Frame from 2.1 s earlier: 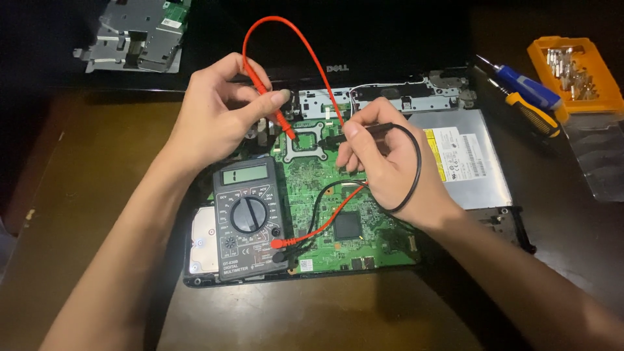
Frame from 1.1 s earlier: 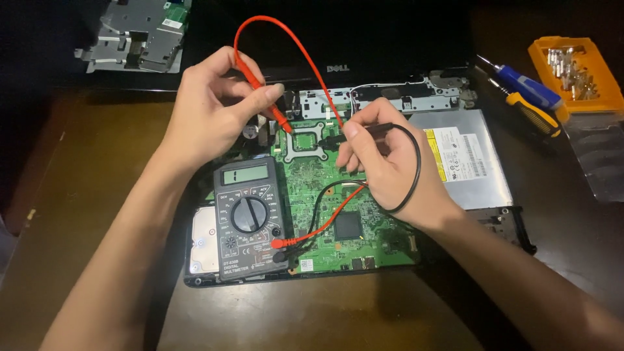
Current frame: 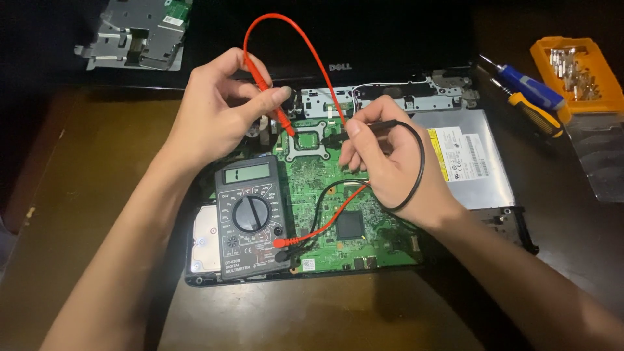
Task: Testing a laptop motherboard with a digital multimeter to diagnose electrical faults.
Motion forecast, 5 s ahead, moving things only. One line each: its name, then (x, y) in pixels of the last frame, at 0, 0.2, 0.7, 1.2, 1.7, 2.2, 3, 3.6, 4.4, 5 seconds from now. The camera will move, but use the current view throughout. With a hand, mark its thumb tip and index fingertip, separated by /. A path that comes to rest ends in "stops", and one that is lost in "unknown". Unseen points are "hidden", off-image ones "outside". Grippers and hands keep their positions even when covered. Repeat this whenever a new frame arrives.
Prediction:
red multimeter probe: (269, 98) (268, 97) (275, 100) (266, 96) (267, 96) (267, 96) (263, 88) stops
black multimeter probe: (358, 133) (358, 133) (359, 132) (358, 132) (360, 131) (358, 132) (360, 122) (356, 129) (345, 137) (343, 138)
left hand: (287, 93)/(264, 87) (285, 91)/(261, 87) (290, 94)/(266, 90) (283, 90)/(259, 85) (285, 91)/(262, 87) (285, 91)/(262, 87) (278, 78)/(257, 78) stops
right hand: (352, 124)/(351, 137) (353, 123)/(352, 136) (351, 123)/(351, 135) (352, 123)/(350, 139) (354, 122)/(353, 134) (352, 123)/(351, 137) (354, 121)/(346, 121) (347, 128)/(335, 126) (337, 137)/(323, 128) (335, 138)/(323, 130)

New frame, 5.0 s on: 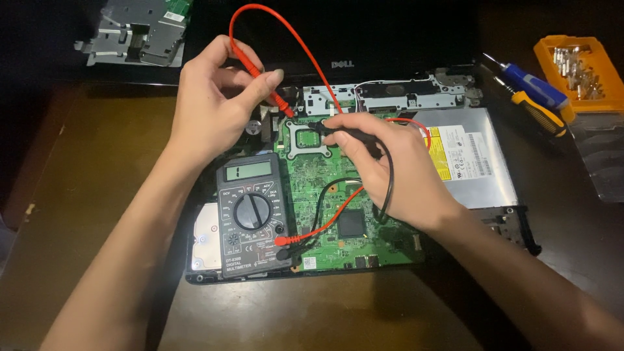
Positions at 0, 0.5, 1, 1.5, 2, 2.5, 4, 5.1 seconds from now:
black multimeter probe: (346, 136) (346, 136) (359, 128) (380, 116) (353, 137) (342, 140) stops
left hand: (281, 74)/(255, 72) (281, 75)/(256, 74) (280, 67)/(256, 69) (280, 69)/(256, 71) (276, 66)/(253, 69) (280, 71)/(256, 74) (279, 74)/(274, 33) (285, 75)/(254, 75)
right hand: (338, 136)/(325, 128) (339, 136)/(327, 127) (348, 127)/(334, 123) (376, 110)/(367, 113) (341, 135)/(330, 130) (336, 143)/(321, 135) (332, 146)/(322, 139) (332, 146)/(321, 138)

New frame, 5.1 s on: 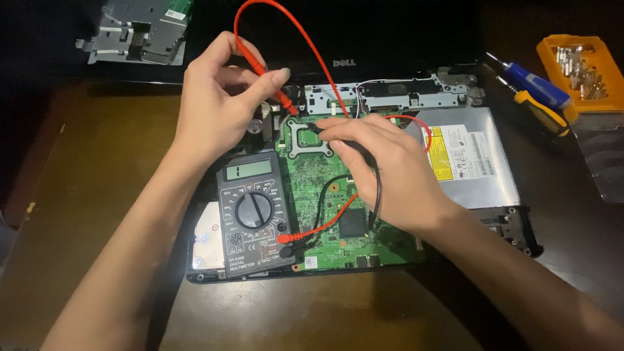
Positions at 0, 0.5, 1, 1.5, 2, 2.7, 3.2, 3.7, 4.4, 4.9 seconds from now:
black multimeter probe: (342, 140) (345, 139) (344, 140) (343, 140) (346, 134) (346, 134) (347, 134) (347, 133) (359, 124) (355, 127)
right hand: (333, 145)/(323, 137) (338, 143)/(325, 137) (337, 144)/(325, 137) (336, 145)/(324, 139) (341, 134)/(326, 132) (344, 134)/(328, 131) (344, 133)/(330, 127) (347, 132)/(331, 127) (354, 121)/(337, 123) (350, 123)/(334, 124)

